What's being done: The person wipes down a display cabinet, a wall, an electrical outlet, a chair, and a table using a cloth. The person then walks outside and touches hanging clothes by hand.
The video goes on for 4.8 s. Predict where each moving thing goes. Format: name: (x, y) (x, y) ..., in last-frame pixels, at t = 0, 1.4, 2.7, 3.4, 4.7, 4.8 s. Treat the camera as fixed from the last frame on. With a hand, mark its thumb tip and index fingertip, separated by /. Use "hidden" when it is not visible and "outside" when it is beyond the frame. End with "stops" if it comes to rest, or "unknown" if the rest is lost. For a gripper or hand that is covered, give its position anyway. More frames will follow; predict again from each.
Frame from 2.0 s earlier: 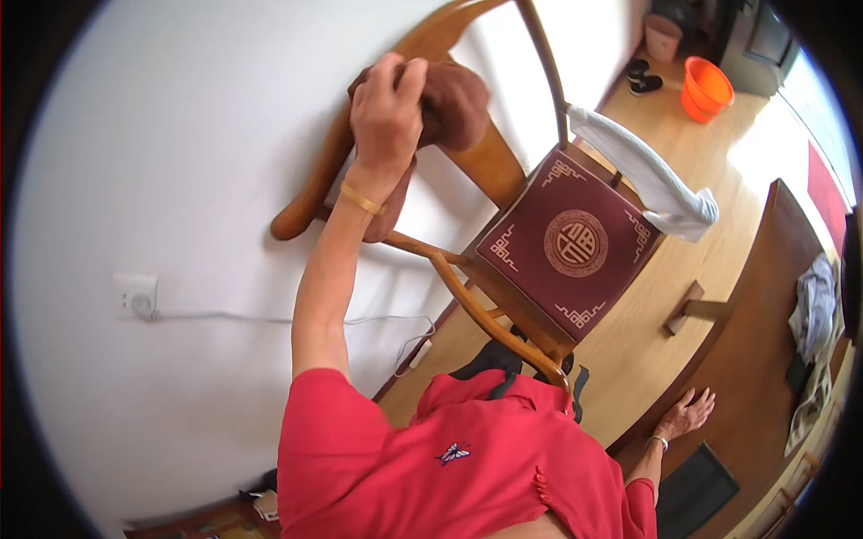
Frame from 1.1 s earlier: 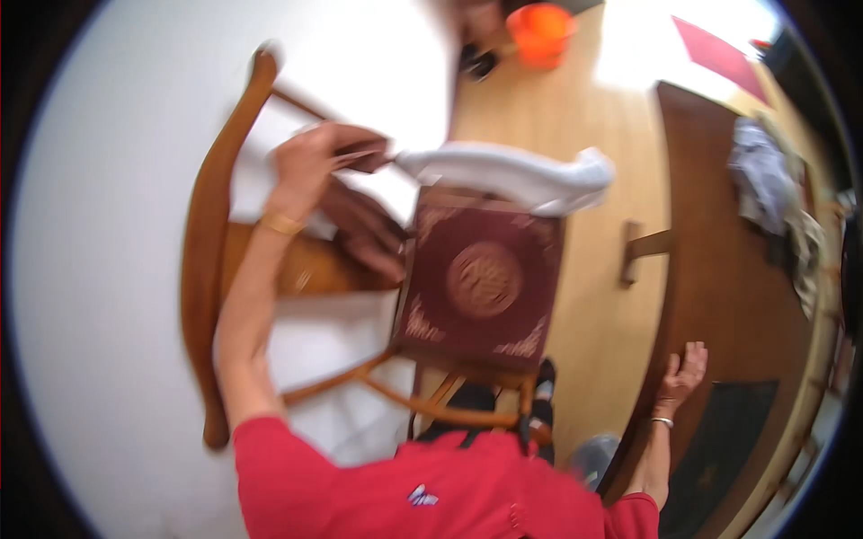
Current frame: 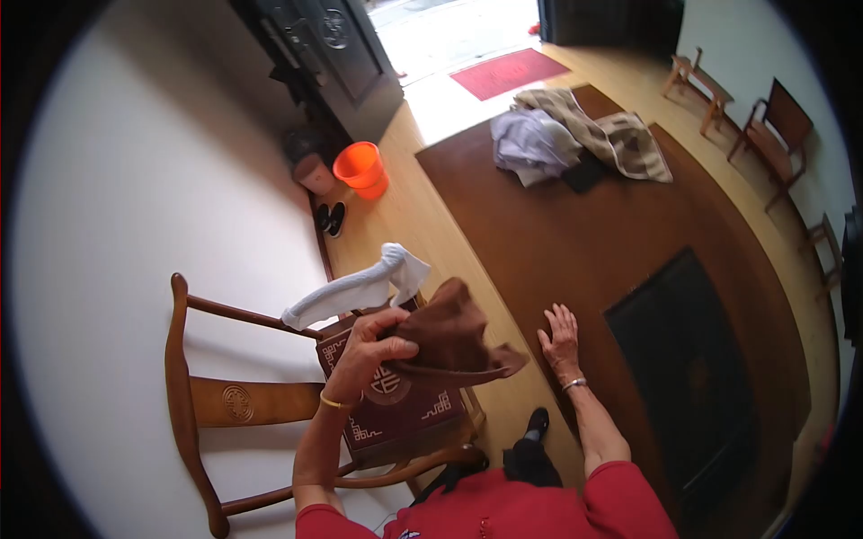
brown cleaning cloth: (448, 337) (540, 305) (618, 299) (646, 282) (553, 274) (549, 265)
left hand: (414, 346)/(420, 332) (549, 327)/(557, 323) (612, 289)/(598, 249) (663, 237)/(670, 223) (507, 263)/(503, 242) (505, 256)/(502, 235)
right hand: (542, 334)/(548, 314) (655, 389)/(669, 372) (658, 389)/(671, 371) (657, 392)/(669, 377) (641, 369)/(645, 353) (629, 342)/(629, 327)

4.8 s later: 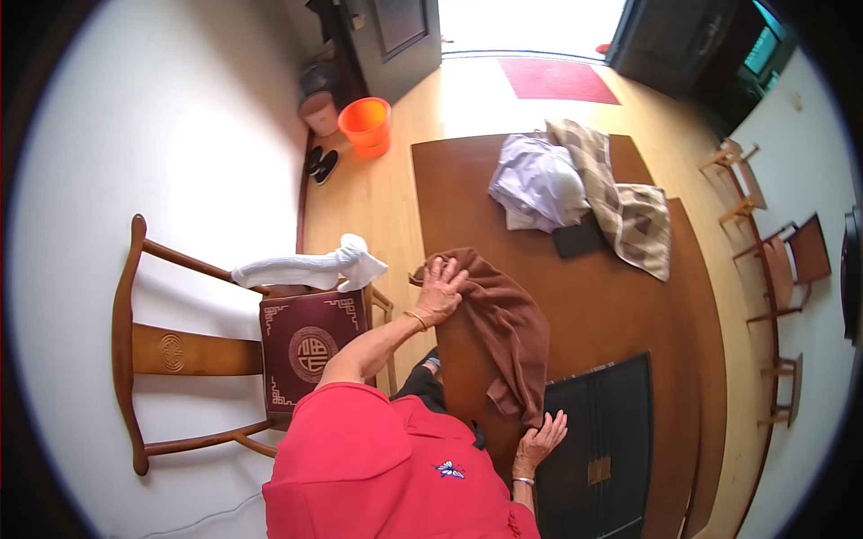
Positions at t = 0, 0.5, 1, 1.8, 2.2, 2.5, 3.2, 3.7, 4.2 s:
brown cleaning cloth: (499, 323) (491, 272) (462, 211) (468, 253) (444, 216) (447, 196) (472, 178) (454, 186) (457, 178)
left hand: (458, 297)/(464, 274) (456, 233)/(463, 213) (442, 161)/(448, 147) (421, 216)/(430, 200) (419, 168)/(424, 155) (431, 155)/(433, 140) (480, 145)/(487, 136) (445, 147)/(449, 138) (447, 146)/(451, 138)
right hand: (543, 428)/(550, 415) (550, 356)/(558, 344) (551, 360)/(561, 348) (553, 359)/(562, 348) (563, 331)/(573, 320) (580, 284)/(594, 282) stops

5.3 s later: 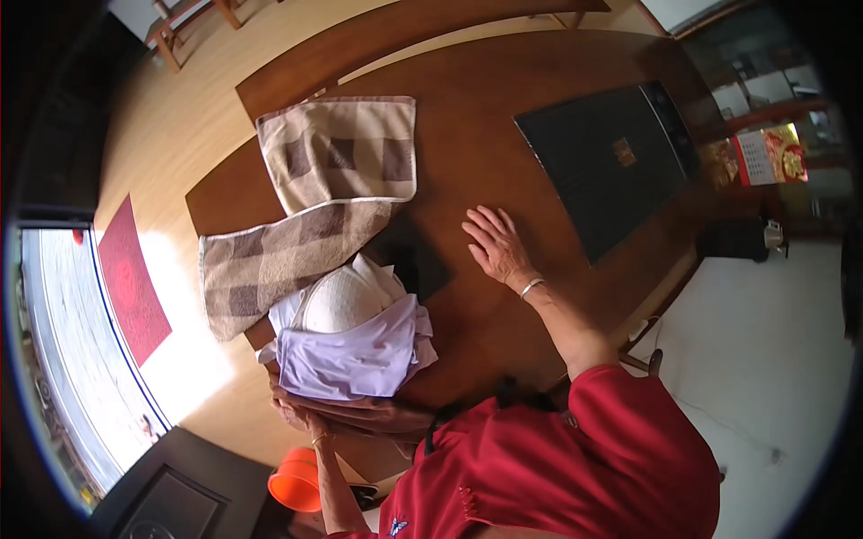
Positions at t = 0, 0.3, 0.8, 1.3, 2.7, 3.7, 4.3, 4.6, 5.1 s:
brown cleaning cloth: (361, 416) (358, 417) (358, 415) (352, 405) (305, 467) (240, 429) (201, 427) (195, 402) (120, 377)
left hand: (294, 394)/(284, 378) (284, 395)/(273, 388) (284, 398)/(281, 387) (282, 396)/(283, 393) (277, 479)/(284, 471) (224, 509)/(224, 505) (239, 505)/(241, 503) (201, 489)/(208, 489) (155, 457)/(156, 457)

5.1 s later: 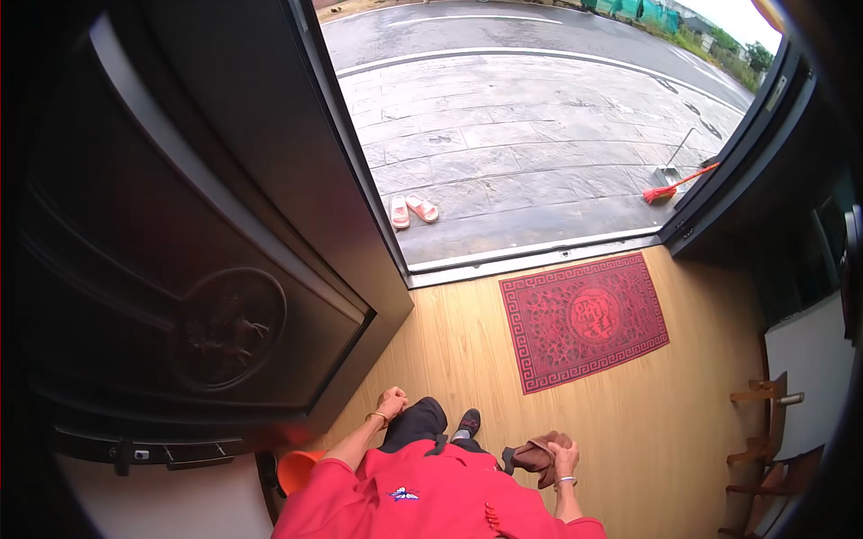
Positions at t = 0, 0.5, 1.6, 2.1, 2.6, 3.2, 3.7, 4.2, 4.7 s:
brown cleaning cloth: (539, 455) (555, 387) (575, 200) (521, 139) (469, 90) (436, 87) (392, 78) (350, 80) (351, 73)
beige T-shirt: hidden hidden (229, 55) (229, 55) (229, 55) (229, 55) (229, 55) (222, 68) (193, 84)
left hand: (404, 397)/(404, 400) (416, 325)/(415, 330) (373, 196)/(371, 212) (372, 239)/(375, 243) (381, 173)/(386, 177) (345, 153)/(351, 158) (244, 124)/(251, 138) (209, 58)/(207, 61) (252, 100)/(254, 104)
right hand: (549, 445)/(565, 441) (559, 379)/(571, 380) (576, 185)/(583, 188) (540, 155)/(545, 159) (469, 92)/(469, 92) (435, 79)/(438, 85) (394, 70)/(395, 75) (353, 72)/(355, 75) (348, 68)/(350, 71)

